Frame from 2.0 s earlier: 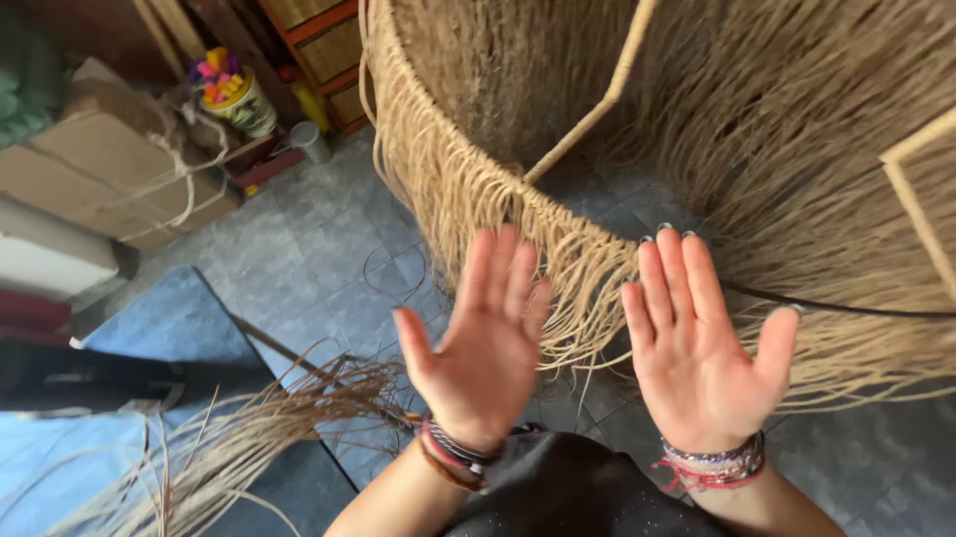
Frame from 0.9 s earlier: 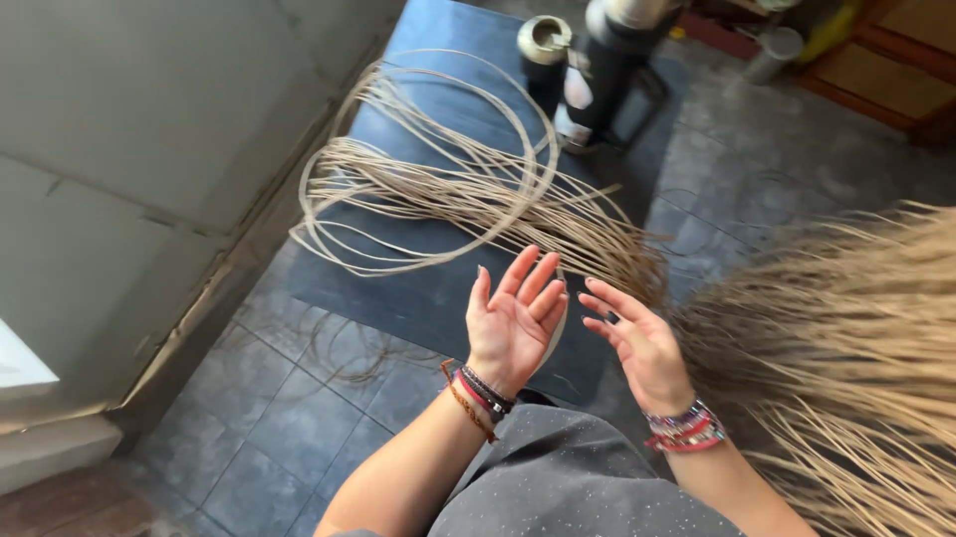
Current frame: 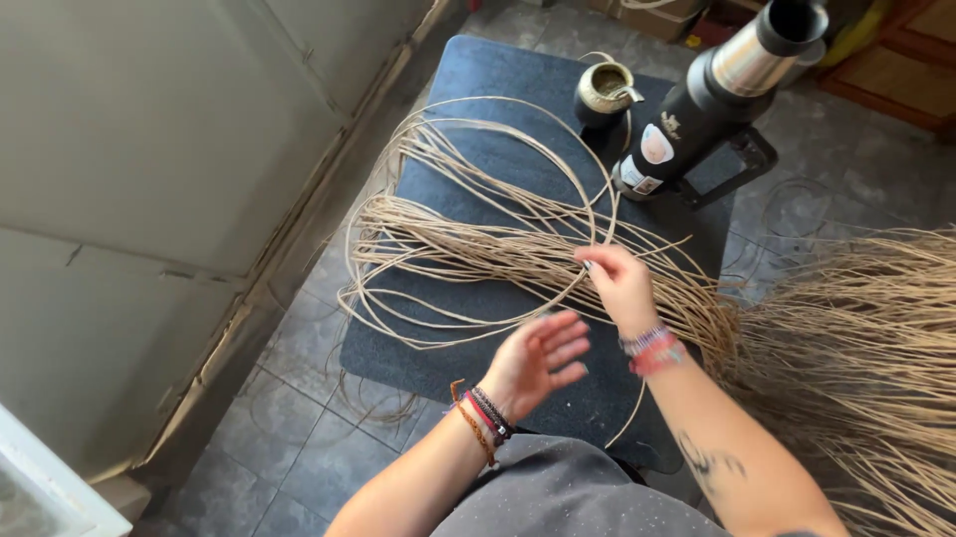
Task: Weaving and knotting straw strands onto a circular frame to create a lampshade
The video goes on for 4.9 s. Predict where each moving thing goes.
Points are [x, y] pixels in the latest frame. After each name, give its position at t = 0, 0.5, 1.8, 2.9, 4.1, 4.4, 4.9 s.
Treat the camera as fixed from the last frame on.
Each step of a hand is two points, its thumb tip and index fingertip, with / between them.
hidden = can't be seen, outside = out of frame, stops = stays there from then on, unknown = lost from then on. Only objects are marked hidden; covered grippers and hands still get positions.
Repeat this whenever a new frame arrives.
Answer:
long tan straw strand: [583, 272] [589, 327] [671, 381] outside outside outside outside
left hand: [545, 317]/[573, 315] [555, 244]/[570, 240] [683, 409]/[684, 388] outside outside outside outside
right hand: [589, 265]/[574, 254] [680, 379]/[664, 364] [681, 350]/[651, 340] outside/[875, 497] outside outside outside

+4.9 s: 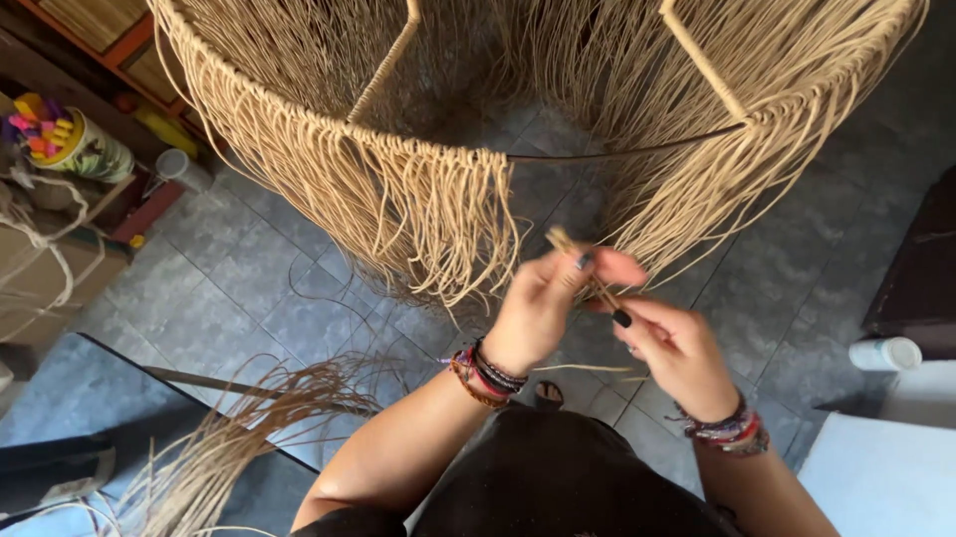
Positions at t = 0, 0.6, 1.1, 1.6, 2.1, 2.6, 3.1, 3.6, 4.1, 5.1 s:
long tan straw strand: [605, 298] [641, 292] [644, 295] [621, 292] [613, 283] [600, 281] [590, 274] [549, 256] [572, 236] [582, 191]
left hand: [612, 257]/[640, 264] [640, 306]/[629, 269] [617, 313]/[593, 259] [608, 326]/[584, 256] [612, 307]/[598, 264] [616, 303]/[592, 247] [594, 292]/[581, 227] [494, 248]/[507, 247] [525, 251]/[528, 210] [594, 269]/[595, 259]
right hand: [616, 315]/[605, 313] [662, 287]/[659, 299] [678, 278]/[661, 278] [655, 277]/[645, 281] [634, 278]/[628, 282] [607, 278]/[605, 288] [593, 271]/[589, 273] [617, 269]/[586, 257] [634, 217]/[615, 217] [615, 259]/[572, 228]

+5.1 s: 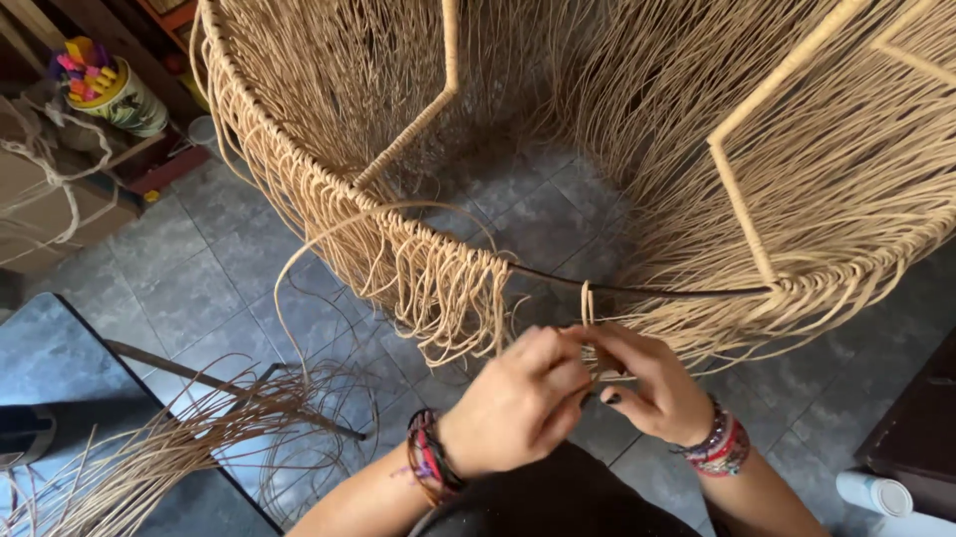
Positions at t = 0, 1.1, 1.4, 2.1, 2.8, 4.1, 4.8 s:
long tan straw strand: [587, 306] [592, 302] [597, 301] [591, 302] [581, 303] [571, 302] [566, 300]
left hand: [580, 397]/[583, 386] [544, 357]/[562, 359] [596, 375]/[593, 393] [593, 381]/[605, 397] [589, 344]/[612, 339] [560, 379]/[549, 388] [582, 333]/[589, 350]
right hand: [604, 393]/[569, 334] [619, 310]/[613, 304] [612, 320]/[605, 317] [611, 323]/[604, 304] [597, 319]/[593, 303] [590, 315]/[577, 302] [586, 316]/[571, 306]

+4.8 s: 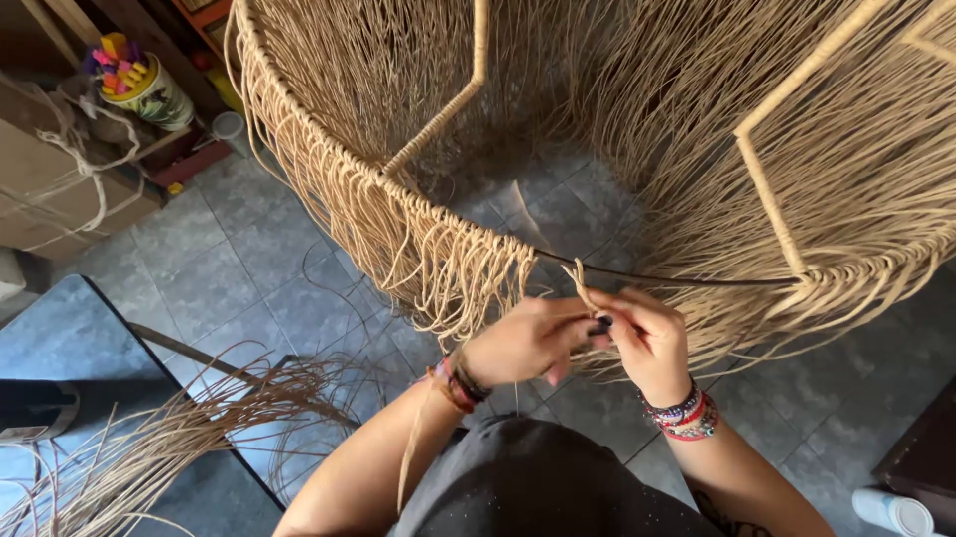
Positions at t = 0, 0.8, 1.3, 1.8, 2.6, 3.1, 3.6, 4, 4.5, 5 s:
long tan straw strand: [583, 291] [594, 298] [589, 285] [580, 275] [579, 294] [549, 287] [534, 298] hidden hidden hidden
left hand: [599, 325]/[605, 342] [594, 307]/[578, 297] [553, 200]/[577, 219] [542, 177]/[563, 203] [545, 331]/[562, 363] [510, 337]/[536, 351] [493, 384]/[534, 352] [218, 487]/[223, 473] outside outside
right hand: [603, 308]/[588, 298] [610, 314]/[599, 341] [599, 324]/[577, 338] [598, 314]/[573, 334] [573, 362]/[583, 378] [616, 288]/[605, 275] [576, 341]/[547, 317] [317, 474]/[286, 478] outside outside

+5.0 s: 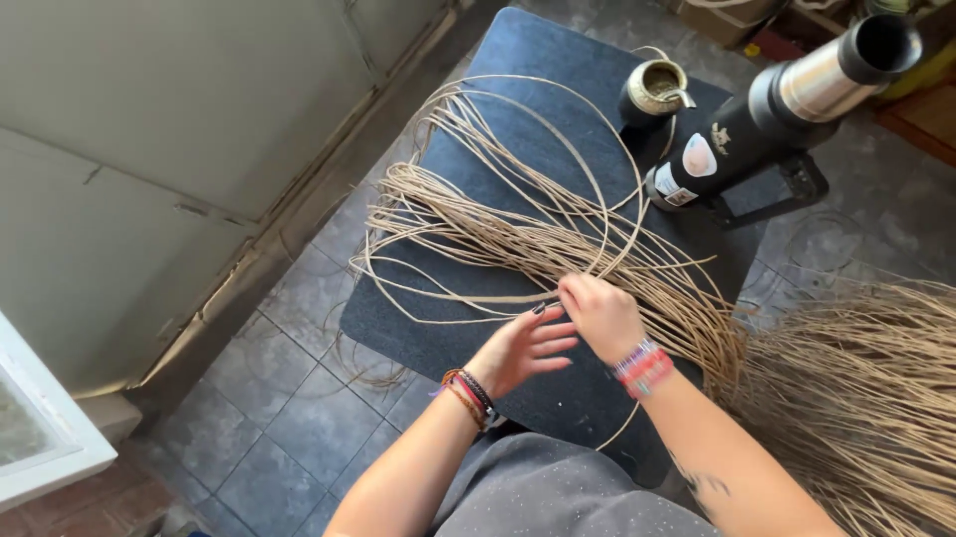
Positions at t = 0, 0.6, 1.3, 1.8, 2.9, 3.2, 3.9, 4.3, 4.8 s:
long tan straw strand: [565, 291] [690, 380] [738, 370] [848, 534] outside outside outside outside outside
left hand: [539, 313]/[564, 312] [681, 330]/[697, 334] [761, 437]/[766, 442] [846, 481]/[828, 521] outside outside outside outside outside
right hand: [561, 294]/[564, 292] [692, 374]/[707, 320] [732, 420]/[738, 360] outside/[827, 529] outside outside outside outside outside

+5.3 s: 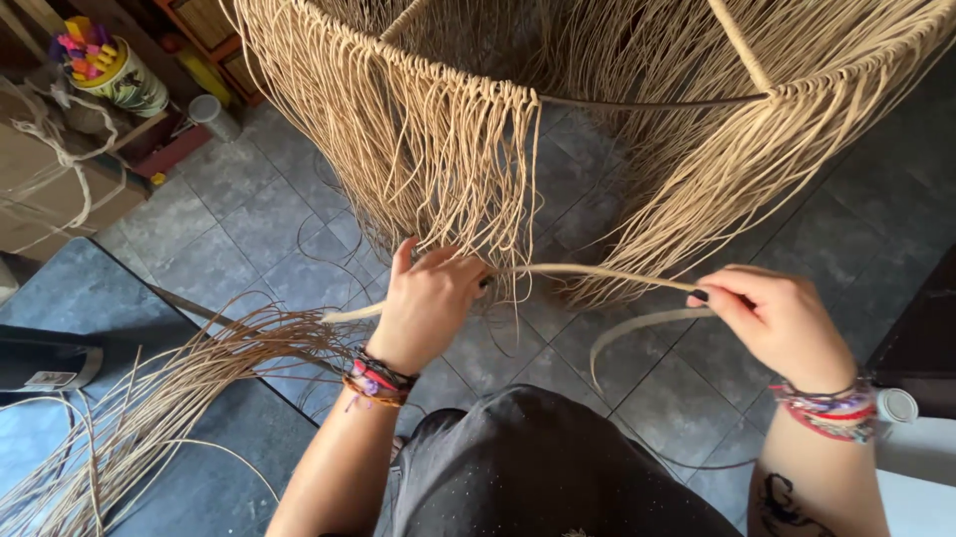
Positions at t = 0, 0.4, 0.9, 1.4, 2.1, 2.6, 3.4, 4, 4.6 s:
long tan straw strand: [597, 272] [592, 295] [600, 292] [604, 287] [582, 262] [553, 226] [595, 71] [598, 166] [609, 126]
left hand: [480, 284]/[483, 276] [485, 306]/[492, 297] [522, 302]/[544, 299] [598, 310]/[589, 296] [551, 264]/[550, 263] [517, 214]/[524, 226] [551, 179]/[570, 171] [603, 195]/[591, 232] [611, 134]/[597, 102]
right hand: [708, 291]/[695, 293] [681, 303]/[663, 299] [661, 294]/[647, 289] [615, 294]/[606, 293] [615, 263]/[606, 263] [593, 244]/[573, 242] [674, 91]/[651, 69] [630, 200]/[623, 183] [630, 162]/[621, 162]

